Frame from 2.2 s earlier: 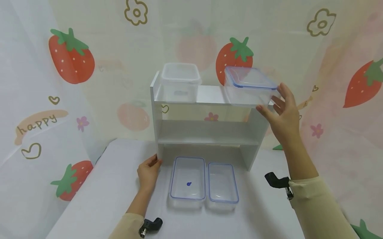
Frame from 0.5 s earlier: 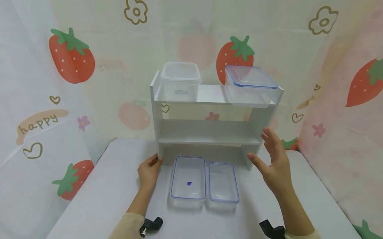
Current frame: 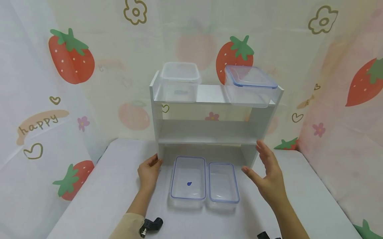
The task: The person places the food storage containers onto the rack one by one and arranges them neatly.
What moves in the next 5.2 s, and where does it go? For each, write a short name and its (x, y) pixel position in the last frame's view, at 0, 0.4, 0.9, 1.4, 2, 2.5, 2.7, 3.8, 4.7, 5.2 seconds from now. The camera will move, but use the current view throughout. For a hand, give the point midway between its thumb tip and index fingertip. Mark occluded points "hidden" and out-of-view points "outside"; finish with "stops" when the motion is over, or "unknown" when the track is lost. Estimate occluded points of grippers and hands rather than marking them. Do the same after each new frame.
right hand: (244, 153) (239, 162) (236, 169) (233, 175) (227, 182) (224, 187) (222, 189) (220, 190) (222, 188) (226, 186)

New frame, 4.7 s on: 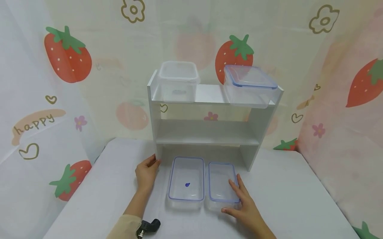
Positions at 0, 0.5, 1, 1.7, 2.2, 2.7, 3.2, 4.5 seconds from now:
small clear container with blue-rimmed lid: (223, 185) (226, 183) (226, 180) (222, 174) (216, 167) (213, 158) (207, 150) (196, 137)
right hand: (221, 189) (224, 187) (225, 186) (222, 180) (217, 174) (214, 166) (208, 157) (196, 142)

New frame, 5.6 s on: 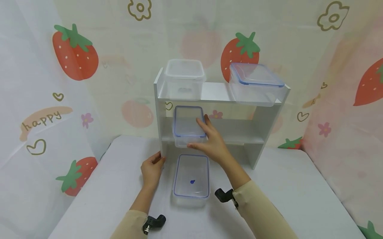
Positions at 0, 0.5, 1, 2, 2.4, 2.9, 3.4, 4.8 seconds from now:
small clear container with blue-rimmed lid: (189, 125) (186, 122) (184, 122) (180, 121) stops
right hand: (190, 131) (187, 127) (184, 125) (181, 124) (182, 122) (184, 124) (187, 130) (195, 161)

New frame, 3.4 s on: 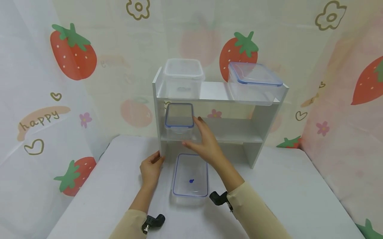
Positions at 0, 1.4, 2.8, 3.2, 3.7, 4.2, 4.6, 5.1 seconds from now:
right hand: (186, 129) (194, 161) (196, 181) (195, 184) stops

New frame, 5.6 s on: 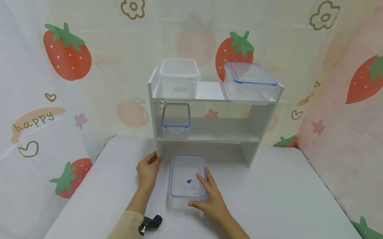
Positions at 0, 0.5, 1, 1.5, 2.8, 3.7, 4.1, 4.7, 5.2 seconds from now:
clear container with blue mark on lid: (189, 179) (189, 178) (191, 175) (194, 172) (219, 153) (229, 137) (231, 130) (235, 122) (236, 119)
right hand: (190, 184) (192, 184) (194, 182) (198, 179) (223, 161) (233, 144) (235, 137) (236, 127) (238, 123)

